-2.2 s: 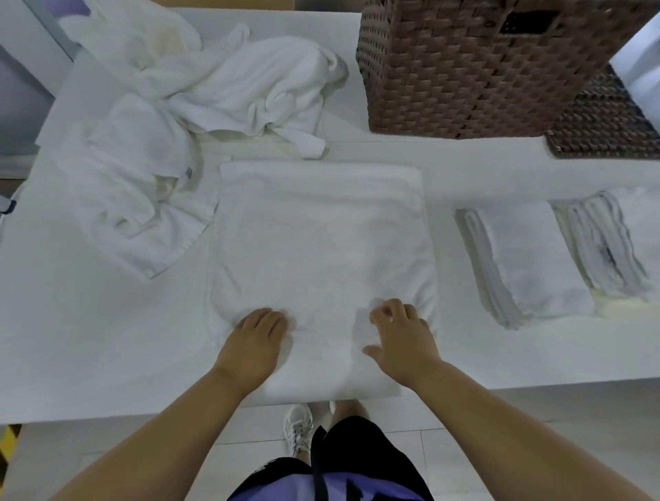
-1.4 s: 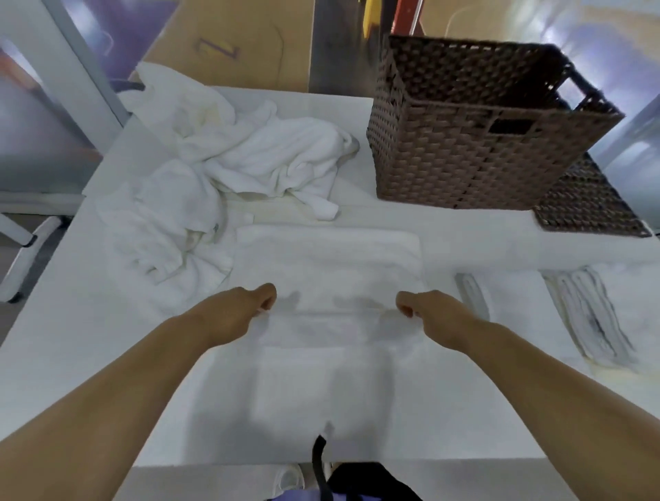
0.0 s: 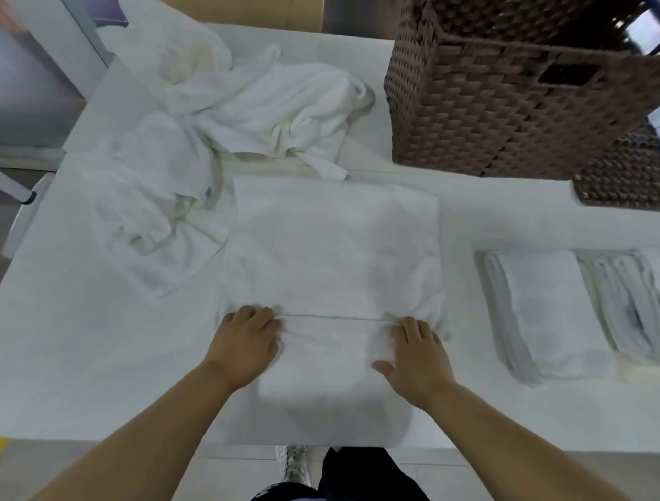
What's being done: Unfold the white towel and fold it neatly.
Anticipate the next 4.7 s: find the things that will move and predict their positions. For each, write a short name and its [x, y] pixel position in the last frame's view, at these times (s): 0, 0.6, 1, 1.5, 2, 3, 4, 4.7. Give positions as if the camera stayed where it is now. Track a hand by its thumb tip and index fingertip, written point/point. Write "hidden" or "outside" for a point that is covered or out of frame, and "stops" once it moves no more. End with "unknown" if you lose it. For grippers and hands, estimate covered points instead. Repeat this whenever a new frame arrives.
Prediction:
white towel: [333, 258] [330, 267] [344, 253] [347, 366] [373, 177] [332, 357] [331, 346] [355, 325]
left hand: [271, 338]/[270, 335] [252, 352]/[251, 353] [248, 255]/[247, 247] [150, 220]/[166, 212] [116, 56]/[167, 40] [250, 308]/[260, 295] [266, 346]/[298, 315] [327, 294]/[308, 284]
right hand: [377, 379]/[400, 349] [407, 330]/[411, 327] [442, 266]/[460, 273] [563, 270]/[622, 230] [582, 174]/[570, 145] [417, 328]/[419, 330] [375, 346]/[383, 323] [392, 310]/[415, 290]

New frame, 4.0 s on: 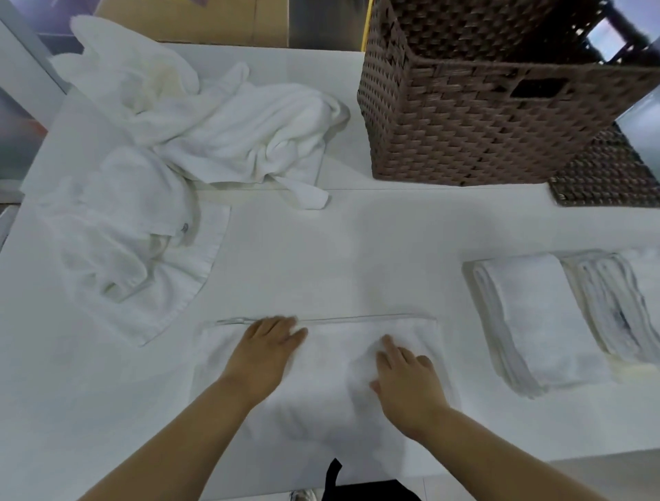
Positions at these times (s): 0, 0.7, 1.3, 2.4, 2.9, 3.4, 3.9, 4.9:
white towel: [328, 377] [350, 352] [356, 348] [350, 400] [348, 414] [424, 410] outside outside
left hand: [260, 385]/[291, 348] [319, 324]/[299, 314] [322, 321]/[313, 302] [316, 367]/[295, 335] [318, 436]/[300, 411] [379, 384]/[373, 357] outside outside
right hand: [373, 374]/[378, 347] [386, 334]/[407, 310] [400, 341]/[414, 308] [403, 396]/[423, 363] [387, 440]/[403, 416] [467, 421]/[470, 383] outside outside

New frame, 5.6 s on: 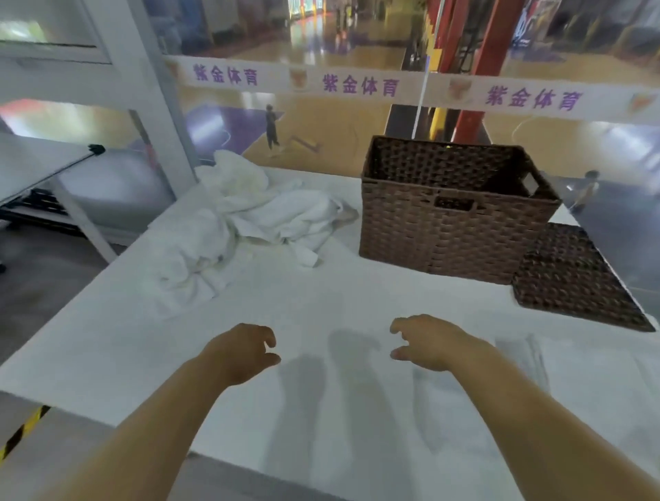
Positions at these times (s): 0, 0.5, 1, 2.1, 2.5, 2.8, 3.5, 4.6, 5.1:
white towel: [191, 258] [191, 258] [191, 258] [163, 243] [158, 189] [117, 121] [85, 32] [252, 278] [254, 314]
left hand: [276, 357]/[270, 348] [148, 345]/[145, 342] [166, 277]/[162, 262] [98, 176]/[101, 180] [21, 44]/[39, 57] outside outside [228, 205]/[228, 204] [217, 304]/[219, 301]
right hand: [384, 350]/[383, 325] [259, 329]/[263, 312] [212, 262]/[227, 252] [257, 183]/[255, 186] [274, 45]/[273, 50] outside unknown

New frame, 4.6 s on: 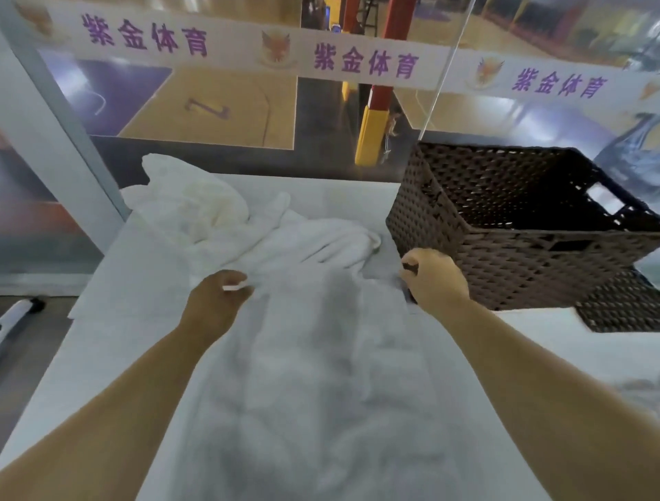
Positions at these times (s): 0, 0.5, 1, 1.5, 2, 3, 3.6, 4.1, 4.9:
white towel: [320, 398] [330, 446] [335, 476] [333, 481] [333, 492] outside hidden outside outside
left hand: [253, 287]/[247, 282] [274, 456]/[270, 441] [247, 462]/[250, 426] [221, 472]/[213, 444] [205, 478]/[206, 461] outside unknown
right hand: [408, 265]/[407, 261] [395, 427]/[395, 416] [419, 456]/[408, 418] [433, 457]/[440, 430] [443, 455]/[453, 456] outside unknown

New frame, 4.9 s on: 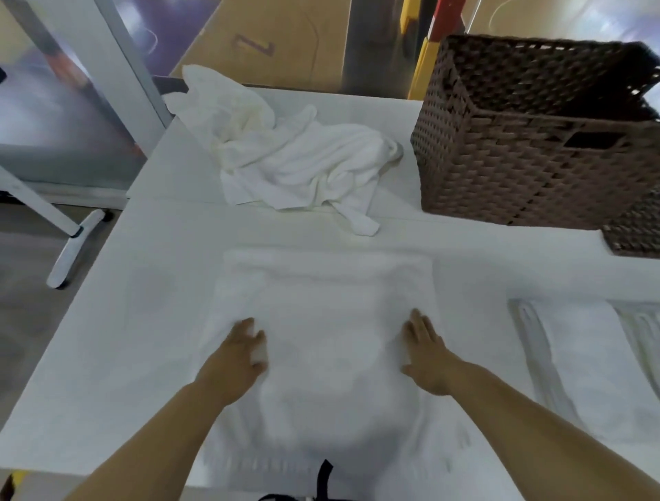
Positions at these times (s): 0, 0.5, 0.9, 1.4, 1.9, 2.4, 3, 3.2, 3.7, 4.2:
white towel: [330, 362] [324, 351] [323, 343] [321, 345] [320, 339] [320, 355] [338, 340] [338, 338] [334, 339] [322, 329]
left hand: [267, 356]/[262, 323] [264, 427]/[260, 407] [249, 459]/[250, 433] [259, 473]/[249, 443] [233, 452]/[243, 436] [230, 355]/[261, 359] [266, 452]/[271, 446] [274, 436]/[271, 429] [287, 440]/[274, 431] [247, 356]/[233, 362]
right hand: [403, 359]/[411, 317] [397, 406]/[397, 383] [374, 471]/[379, 435] [376, 461]/[385, 452] [396, 423]/[382, 413] [478, 333]/[465, 354] [423, 455]/[425, 434] [413, 457]/[423, 429] [417, 415]/[426, 419] [431, 368]/[440, 378]

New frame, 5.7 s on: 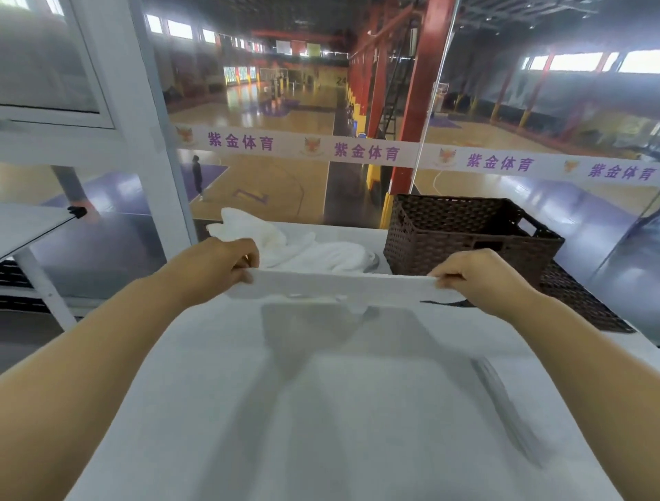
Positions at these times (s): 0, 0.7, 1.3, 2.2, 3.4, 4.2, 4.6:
white towel: [340, 289] [325, 442] [321, 423] [320, 420] [327, 407] [366, 449] [372, 450]
left hand: [252, 273]/[253, 267] [243, 412]/[251, 408] [266, 388]/[268, 382] [287, 395]/[288, 401] [299, 382]/[291, 375] [331, 389]/[324, 375] [343, 408]/[323, 384]
right hand: [440, 285]/[428, 282] [398, 401]/[398, 407] [373, 380]/[376, 385] [354, 418]/[355, 389] [362, 392]/[379, 386] [413, 398]/[417, 385] [417, 416]/[436, 396]

